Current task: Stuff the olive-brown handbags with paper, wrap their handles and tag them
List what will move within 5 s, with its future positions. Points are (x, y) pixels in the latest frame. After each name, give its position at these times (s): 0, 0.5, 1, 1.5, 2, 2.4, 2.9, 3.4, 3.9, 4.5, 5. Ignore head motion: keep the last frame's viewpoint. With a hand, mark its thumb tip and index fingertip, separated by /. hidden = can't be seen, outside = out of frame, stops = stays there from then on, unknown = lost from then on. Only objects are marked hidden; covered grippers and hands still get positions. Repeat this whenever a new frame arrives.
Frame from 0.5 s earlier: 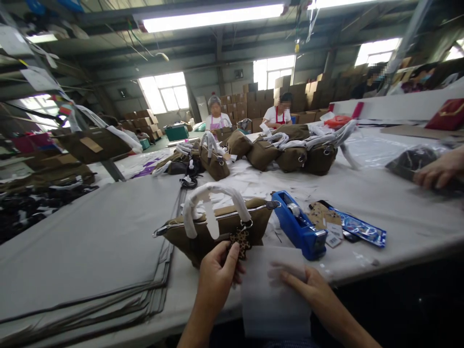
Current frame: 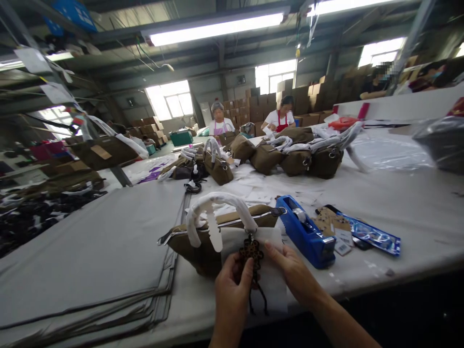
white wrapping paper sheet: (260, 269) (263, 277) (269, 285) (266, 281) (256, 267) (250, 274) (250, 272) (247, 253) (244, 262) (248, 274) (247, 270)
left hand: (253, 258)/(251, 260) (223, 267)/(220, 259) (233, 265)/(244, 266) (252, 259)/(249, 250) (259, 269)/(240, 242) (249, 260)/(246, 252) (251, 263)/(247, 244) (241, 261)/(235, 235) (247, 269)/(237, 240) (250, 259)/(250, 261) (252, 259)/(250, 260)
right hand: (263, 243)/(251, 243) (257, 243)/(248, 233) (263, 248)/(252, 241) (277, 241)/(259, 246) (257, 253)/(255, 248) (254, 285)/(256, 264) (264, 254)/(260, 257) (245, 249)/(255, 266) (248, 250)/(248, 261) (262, 247)/(260, 251) (317, 220)/(312, 229)

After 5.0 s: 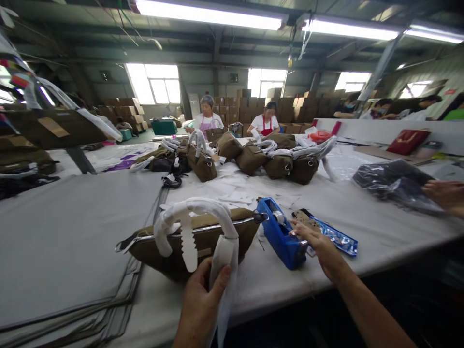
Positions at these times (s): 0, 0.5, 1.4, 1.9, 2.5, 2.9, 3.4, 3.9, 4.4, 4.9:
white wrapping paper sheet: (224, 276) (224, 276) (223, 276) (220, 285) (221, 282) (222, 282) (227, 269) (222, 293) (220, 285) (218, 282)
left hand: (231, 264)/(228, 264) (230, 263)/(227, 261) (229, 263)/(227, 261) (230, 265)/(230, 262) (225, 265)/(230, 260) (227, 260)/(229, 260) (231, 256)/(229, 256) (214, 281)/(220, 273) (216, 296)/(211, 281) (215, 291)/(210, 278)
right hand: (296, 224)/(290, 232) (309, 232)/(302, 232) (293, 264)/(291, 269) (227, 259)/(227, 222) (237, 246)/(243, 238) (230, 276)/(226, 265) (224, 307)/(224, 303) (222, 300)/(220, 305) (294, 229)/(293, 234) (310, 238)/(307, 237)

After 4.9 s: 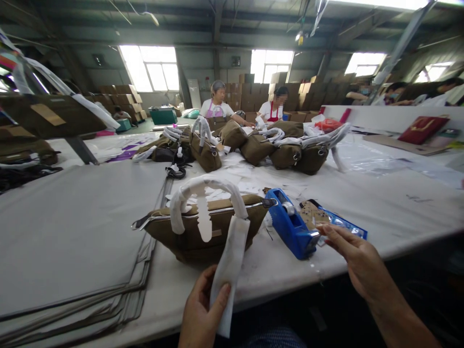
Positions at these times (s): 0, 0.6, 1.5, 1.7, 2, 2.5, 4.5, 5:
white wrapping paper sheet: (230, 271) (231, 272) (229, 271) (231, 270) (231, 272) (237, 277) (238, 261) (238, 261)
left hand: (228, 280)/(221, 267) (230, 278)/(223, 267) (230, 287)/(225, 269) (230, 289)/(226, 271) (227, 292)/(226, 269) (238, 291)/(219, 264) unknown
right hand: (324, 229)/(319, 228) (315, 242)/(315, 244) (232, 289)/(233, 243) (231, 279)/(245, 233) (243, 271)/(249, 239) (225, 280)/(223, 273) (330, 209)/(329, 212) (324, 222)/(328, 220)

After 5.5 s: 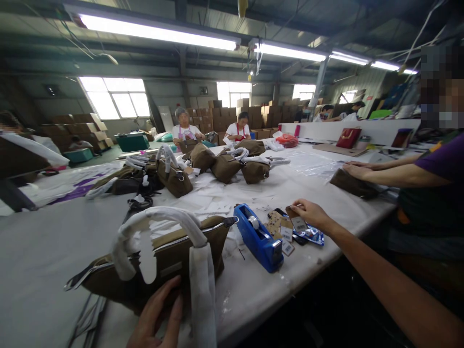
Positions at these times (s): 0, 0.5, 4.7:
olive-brown handbag with wrapped handles and charm: (161, 263) (160, 267) (142, 270)
paper hang tag with barcode: (297, 221) (285, 250) (163, 296)
left hand: (179, 299)/(176, 279) (153, 297)/(151, 278) unknown
right hand: (291, 207)/(291, 208) (269, 223)/(266, 221) (161, 280)/(155, 287)

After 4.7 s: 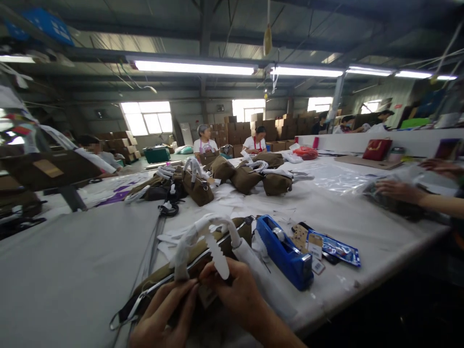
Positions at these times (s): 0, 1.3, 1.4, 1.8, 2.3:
olive-brown handbag with wrapped handles and charm: (188, 266) (196, 273) stops
paper hang tag with barcode: (207, 293) (202, 301) stops
right hand: (204, 278)/(200, 283) (200, 286)/(201, 280) (199, 288)/(202, 280) (201, 283)/(205, 274) (200, 287)/(204, 277)

